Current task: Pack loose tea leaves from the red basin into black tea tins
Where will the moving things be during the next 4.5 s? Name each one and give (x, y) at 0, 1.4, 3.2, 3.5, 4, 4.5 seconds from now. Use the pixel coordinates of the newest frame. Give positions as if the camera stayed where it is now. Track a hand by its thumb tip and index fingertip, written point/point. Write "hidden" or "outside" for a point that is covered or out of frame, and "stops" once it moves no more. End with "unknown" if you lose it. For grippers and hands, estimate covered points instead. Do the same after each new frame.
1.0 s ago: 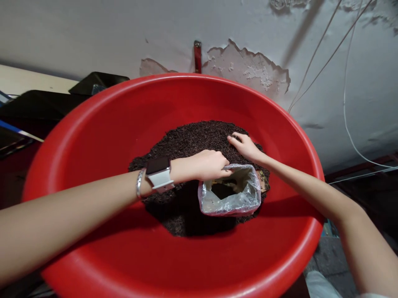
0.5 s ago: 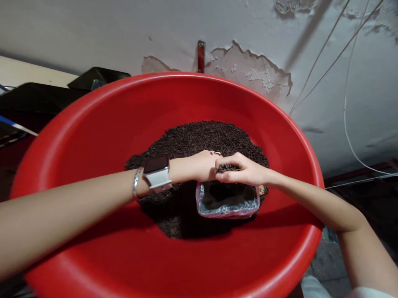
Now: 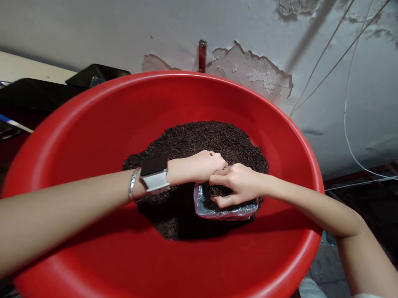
right hand: (213, 201)/(215, 192) (228, 172)/(229, 157) (237, 164)/(242, 183) (235, 150)/(242, 187) (238, 152)/(235, 188) (247, 120)/(227, 138)

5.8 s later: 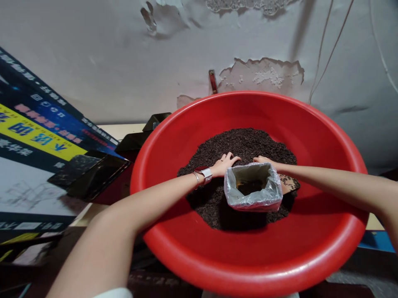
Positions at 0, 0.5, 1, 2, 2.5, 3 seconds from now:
left hand: (237, 172)/(241, 161) (238, 174)/(238, 168) (236, 172)/(236, 169) (239, 176)/(241, 167) stops
right hand: (255, 170)/(255, 168) (253, 175)/(247, 158) unknown

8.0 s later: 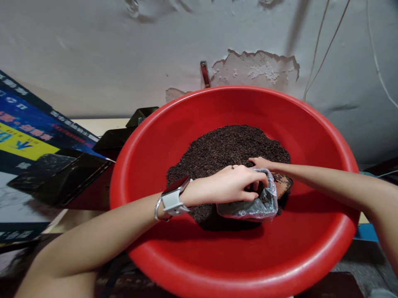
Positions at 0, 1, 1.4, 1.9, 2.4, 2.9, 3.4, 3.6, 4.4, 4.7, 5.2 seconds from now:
handful of dark tea leaves: hidden hidden hidden (245, 152) (243, 151) (240, 179) (240, 187) (241, 189) hidden hidden hidden
left hand: (254, 196)/(265, 191) (270, 187)/(249, 202) (265, 194)/(255, 196) (257, 188)/(244, 195) (258, 206)/(245, 210) (257, 232)/(245, 234) (254, 238)/(243, 237) stops
right hand: (247, 169)/(247, 162) (248, 170)/(248, 159) (247, 169)/(247, 161) (239, 152)/(236, 148) (238, 158)/(232, 155) (238, 190)/(224, 183) (240, 200)/(226, 195) (241, 202)/(227, 197) (243, 203)/(236, 201) (243, 204)/(239, 201) (237, 181)/(230, 181)

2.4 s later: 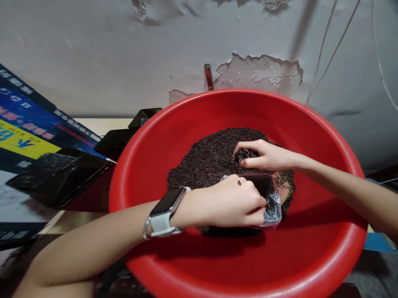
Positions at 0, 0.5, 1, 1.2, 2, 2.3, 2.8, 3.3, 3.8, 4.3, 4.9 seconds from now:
handful of dark tea leaves: (247, 156) (243, 184) (242, 193) (243, 195) hidden hidden hidden hidden hidden hidden hidden
left hand: (262, 213)/(248, 216) (260, 241)/(248, 242) (257, 248)/(246, 246) (256, 249)/(246, 246) (256, 248)/(246, 244) (256, 247)/(247, 245) (257, 248)/(247, 244) (254, 241)/(251, 243) (260, 245)/(254, 248) (254, 247)/(247, 256) (258, 239)/(253, 244)
right hand: (242, 163)/(235, 159) (241, 195)/(227, 188) (242, 206)/(228, 200) (244, 208)/(230, 202) (246, 209)/(238, 207) (246, 210)/(241, 207) (241, 187)/(233, 186) (249, 170)/(244, 154) (226, 161)/(223, 140) (223, 155)/(223, 141) (231, 158)/(232, 146)

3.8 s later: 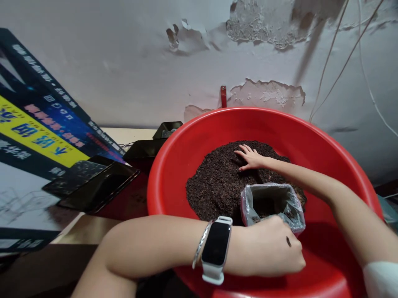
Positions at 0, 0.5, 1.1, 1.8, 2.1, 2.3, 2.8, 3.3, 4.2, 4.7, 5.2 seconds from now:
handful of dark tea leaves: hidden hidden (246, 161) (266, 177) (266, 197) (265, 202) (264, 211) hidden hidden hidden hidden
left hand: (287, 251)/(281, 254) (281, 252)/(277, 261) (285, 244)/(281, 249) (286, 271)/(282, 272) (283, 270)/(282, 265) (278, 263)/(278, 260) (277, 259)/(278, 257) (279, 261)/(280, 258) (281, 263)/(275, 266) (282, 266)/(278, 273) (283, 269)/(277, 279)
right hand: (239, 171)/(236, 152) (235, 166)/(234, 153) (243, 169)/(243, 158) (261, 190)/(256, 183) (267, 210)/(256, 202) (264, 212)/(256, 204) (262, 218)/(255, 210) (258, 218)/(257, 210) (251, 178)/(244, 166) (252, 191)/(239, 168) (253, 180)/(247, 168)

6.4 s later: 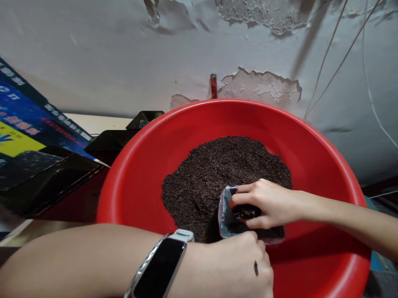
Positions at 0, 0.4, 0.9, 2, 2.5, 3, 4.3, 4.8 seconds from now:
left hand: (256, 274)/(248, 277) (255, 275)/(249, 276) (255, 272)/(253, 269) (253, 274)/(250, 274) (253, 272)/(248, 275) (252, 271)/(249, 272) (254, 275)/(246, 279) outside/(245, 285)
right hand: (246, 222)/(233, 212) (247, 225)/(234, 214) (247, 223)/(235, 212) (247, 223)/(236, 212) (247, 225)/(236, 211) (246, 224)/(236, 209) (240, 203)/(236, 190) (240, 150)/(242, 139)

